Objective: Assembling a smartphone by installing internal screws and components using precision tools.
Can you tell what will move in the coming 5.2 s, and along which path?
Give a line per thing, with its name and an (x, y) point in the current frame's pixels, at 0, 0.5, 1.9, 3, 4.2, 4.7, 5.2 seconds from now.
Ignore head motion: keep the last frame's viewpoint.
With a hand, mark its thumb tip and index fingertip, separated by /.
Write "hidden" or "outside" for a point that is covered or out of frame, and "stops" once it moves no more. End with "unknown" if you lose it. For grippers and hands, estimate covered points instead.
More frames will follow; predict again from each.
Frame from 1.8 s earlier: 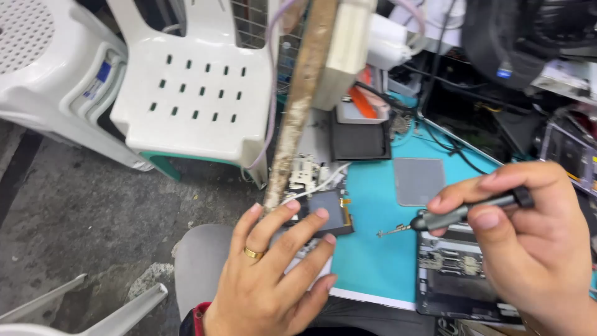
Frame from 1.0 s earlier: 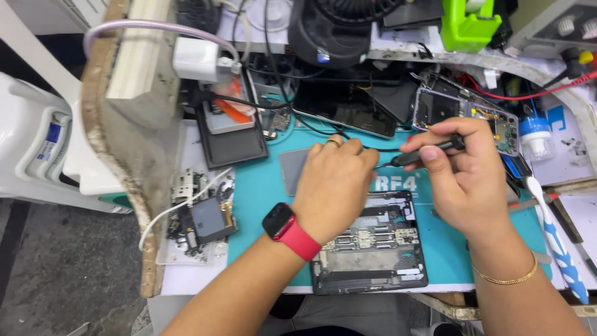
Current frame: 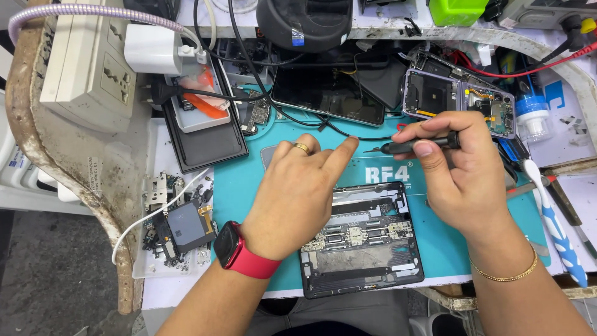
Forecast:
gray precision screwdriver: (412, 146) (400, 153) (395, 169) (390, 163) (393, 168) (384, 234) (360, 235)
left hand: (313, 178)/(351, 140) (318, 179)/(353, 146) (340, 190)/(334, 180) (330, 186)/(322, 175) (334, 186)/(322, 176) (298, 271)/(310, 247) (303, 282)/(312, 242)
right hand: (423, 142)/(429, 130) (409, 154)/(413, 140) (419, 168)/(419, 154) (409, 160)/(411, 150) (414, 166)/(417, 152) (397, 238)/(398, 212) (368, 238)/(366, 214)

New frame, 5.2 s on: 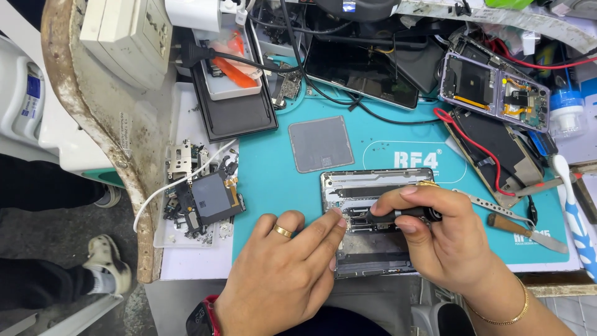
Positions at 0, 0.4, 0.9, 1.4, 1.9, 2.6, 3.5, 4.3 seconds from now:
gray precision screwdriver: (399, 216) (381, 211) (378, 214) (381, 215) (377, 224) (448, 141) (381, 219) (380, 219)
left hand: (332, 262)/(344, 222) (355, 284)/(343, 221) (354, 281)/(342, 222) (354, 282)/(342, 222) (353, 283)/(343, 223) (351, 282)/(339, 226) (323, 235)/(315, 226) (319, 230)/(317, 231)
right hand: (407, 220)/(409, 195) (362, 232)/(387, 199) (362, 237)/(382, 202) (364, 233)/(389, 206) (367, 233)/(385, 223) (443, 145)/(471, 131) (388, 228)/(409, 211) (387, 228)/(406, 209)

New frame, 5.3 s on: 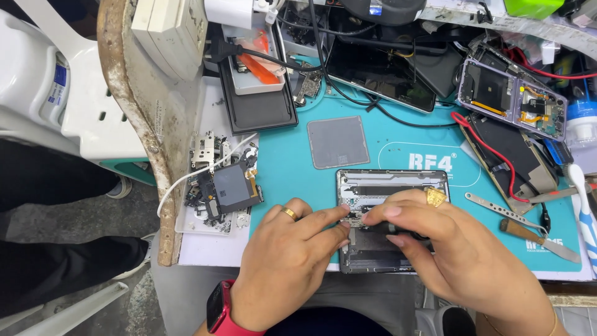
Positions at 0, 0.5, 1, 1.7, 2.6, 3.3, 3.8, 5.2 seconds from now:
gray precision screwdriver: (392, 224) (396, 224) (391, 224) (388, 224) (417, 213) (414, 215) (409, 222) (370, 230)
left hand: (339, 235)/(347, 230) (335, 232)/(346, 233) (338, 234)/(346, 234) (346, 236)/(345, 232) (357, 224)/(346, 230) (358, 224)/(345, 230) (314, 226)/(338, 212) (332, 234)/(343, 212)
right hand: (397, 234)/(386, 214) (397, 235)/(389, 219) (391, 236)/(385, 223) (370, 241)/(397, 212) (419, 223)/(445, 204) (416, 224)/(441, 207) (404, 230)/(427, 201) (352, 246)/(372, 219)

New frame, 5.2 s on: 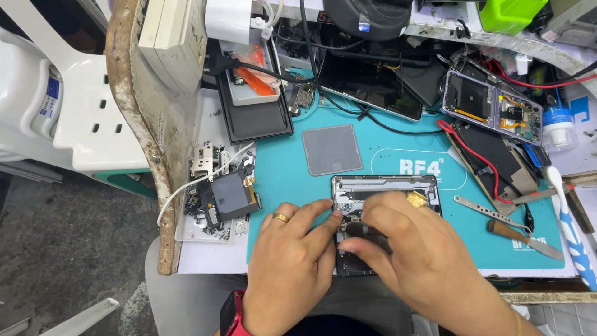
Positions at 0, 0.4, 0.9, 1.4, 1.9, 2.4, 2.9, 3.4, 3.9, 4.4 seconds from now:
gray precision screwdriver: (366, 231) (365, 226) (366, 227) (442, 167) (433, 144) (401, 196) (400, 199) (400, 200) (405, 198) (388, 222)
left hand: (329, 236)/(339, 215) (327, 233)/(340, 213) (327, 234)/(340, 213) (327, 233)/(341, 216) (333, 218)/(336, 204) (351, 224)/(336, 211) (342, 219)/(342, 221) (342, 217)/(341, 221) (340, 217)/(339, 219) (327, 212)/(328, 207)
right hand: (349, 246)/(367, 219) (362, 240)/(369, 213) (351, 239)/(373, 219) (435, 172)/(465, 157) (437, 142)/(452, 135) (410, 200)/(427, 184) (409, 204)/(424, 189) (410, 206)/(425, 190) (418, 205)/(433, 187) (390, 230)/(386, 205)

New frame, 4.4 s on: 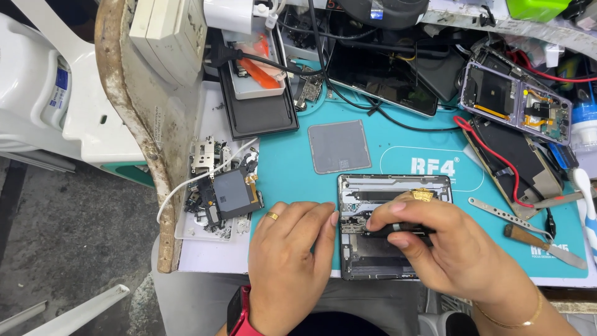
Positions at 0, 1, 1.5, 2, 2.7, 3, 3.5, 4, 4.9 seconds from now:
gray precision screwdriver: (396, 229) (386, 230) (382, 234) (411, 212) (398, 215) (398, 216) (398, 216) (408, 214) (373, 234)
left hand: (332, 215)/(332, 210) (330, 225)/(334, 221) (344, 240)/(343, 230) (339, 233)/(336, 236) (339, 233)/(335, 234) (337, 232)/(332, 237) (338, 232)/(333, 236) (338, 229)/(335, 227) (332, 227)/(332, 229)
right hand: (398, 237)/(395, 211) (370, 249)/(391, 219) (379, 244)/(385, 235) (412, 222)/(436, 200) (399, 225)/(418, 205) (399, 226)/(418, 206) (399, 225)/(418, 207) (405, 221)/(427, 202) (373, 244)/(367, 221)

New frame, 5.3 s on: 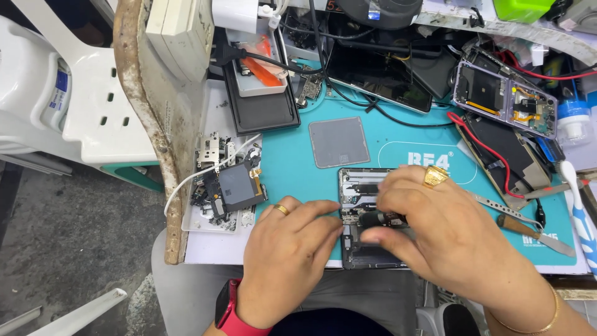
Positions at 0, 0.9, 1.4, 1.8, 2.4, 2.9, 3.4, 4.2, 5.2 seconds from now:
gray precision screwdriver: (378, 219) (377, 214) (375, 219) (401, 196) (389, 200) (391, 198) (365, 203) (368, 198) (372, 195)
left hand: (339, 224)/(336, 226) (340, 226)/(336, 229) (340, 224)/(334, 231) (340, 219)/(332, 226) (341, 219)/(330, 225) (345, 225)/(338, 208) stops
right hand: (370, 236)/(378, 208) (367, 227)/(378, 200) (366, 225)/(371, 213) (401, 205)/(419, 183) (389, 211)/(405, 191) (383, 209)/(394, 184) (351, 215)/(374, 194) (354, 216)/(372, 186) (350, 211)/(368, 185)

